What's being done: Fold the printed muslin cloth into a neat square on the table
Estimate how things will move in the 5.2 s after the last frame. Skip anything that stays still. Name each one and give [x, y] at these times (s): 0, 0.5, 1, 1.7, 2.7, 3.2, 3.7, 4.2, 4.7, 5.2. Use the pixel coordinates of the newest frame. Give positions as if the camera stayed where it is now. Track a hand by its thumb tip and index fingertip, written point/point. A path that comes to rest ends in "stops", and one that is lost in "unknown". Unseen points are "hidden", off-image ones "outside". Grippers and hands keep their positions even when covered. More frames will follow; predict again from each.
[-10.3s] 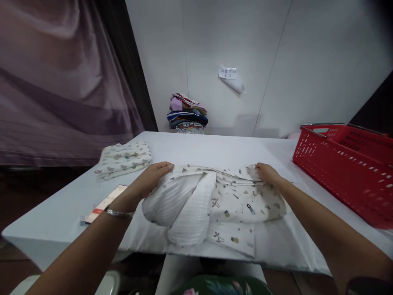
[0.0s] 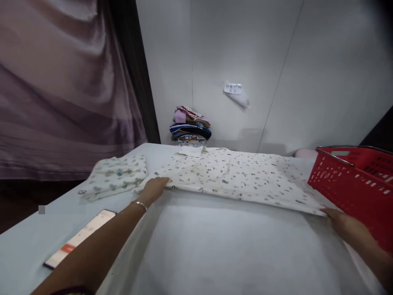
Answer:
white printed muslin cloth: [236, 180] [233, 229] [233, 229] [225, 194] [245, 238] [247, 236] [242, 234] [244, 234] [231, 255] [228, 250]
left hand: [159, 188]/[169, 181] [112, 294]/[143, 268] [154, 198]/[157, 193] [172, 163]/[169, 163] [183, 230]/[183, 239] [178, 223]/[180, 229] [181, 227]/[185, 232] [184, 230]/[185, 232] [145, 241]/[152, 234] [124, 271]/[132, 260]

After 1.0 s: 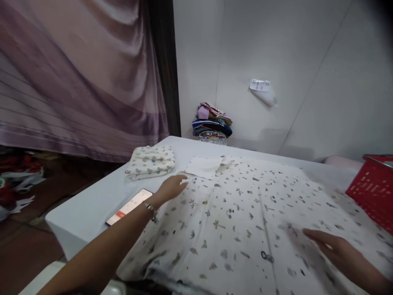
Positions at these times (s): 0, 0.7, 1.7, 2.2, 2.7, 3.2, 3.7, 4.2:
white printed muslin cloth: [252, 225] [247, 190] [271, 234] [273, 233] [269, 229] [271, 229] [258, 246] [253, 242]
left hand: [186, 183]/[187, 179] [196, 155]/[193, 155] [215, 214]/[213, 222] [211, 207]/[212, 213] [214, 211]/[217, 216] [218, 214]/[218, 216] [191, 215]/[195, 211] [175, 235]/[180, 228]
right hand: [299, 234]/[290, 228] [210, 169]/[213, 171] [235, 252]/[236, 221] [232, 242]/[225, 239] [219, 215]/[217, 214] [221, 212]/[220, 211] [239, 206]/[234, 191] [268, 216]/[263, 196]

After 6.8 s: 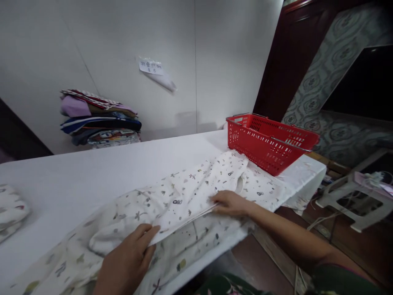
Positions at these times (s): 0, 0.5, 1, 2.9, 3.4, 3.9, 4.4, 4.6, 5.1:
white printed muslin cloth: [172, 213] [172, 214] [171, 218] [158, 226] [171, 216] [175, 215] stops
left hand: [148, 242]/[157, 230] [155, 251]/[165, 240] [156, 255]/[168, 242] [154, 264]/[171, 248] [153, 256]/[165, 241] [153, 252]/[160, 239] stops
right hand: [215, 209]/[211, 205] [239, 172]/[239, 165] [233, 164]/[233, 163] [206, 162]/[208, 160] [254, 169]/[251, 163] [263, 170]/[262, 173] unknown

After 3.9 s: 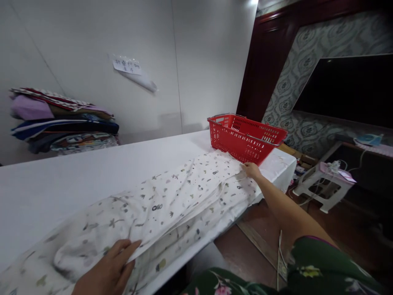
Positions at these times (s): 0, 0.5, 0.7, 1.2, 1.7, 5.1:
white printed muslin cloth: [155, 217] [155, 217] [155, 217] [154, 220] [155, 218] [149, 238]
left hand: [129, 258]/[138, 245] [129, 258]/[137, 245] [129, 259]/[138, 245] [128, 258]/[139, 244] [129, 257]/[138, 243] [103, 254]/[108, 247]

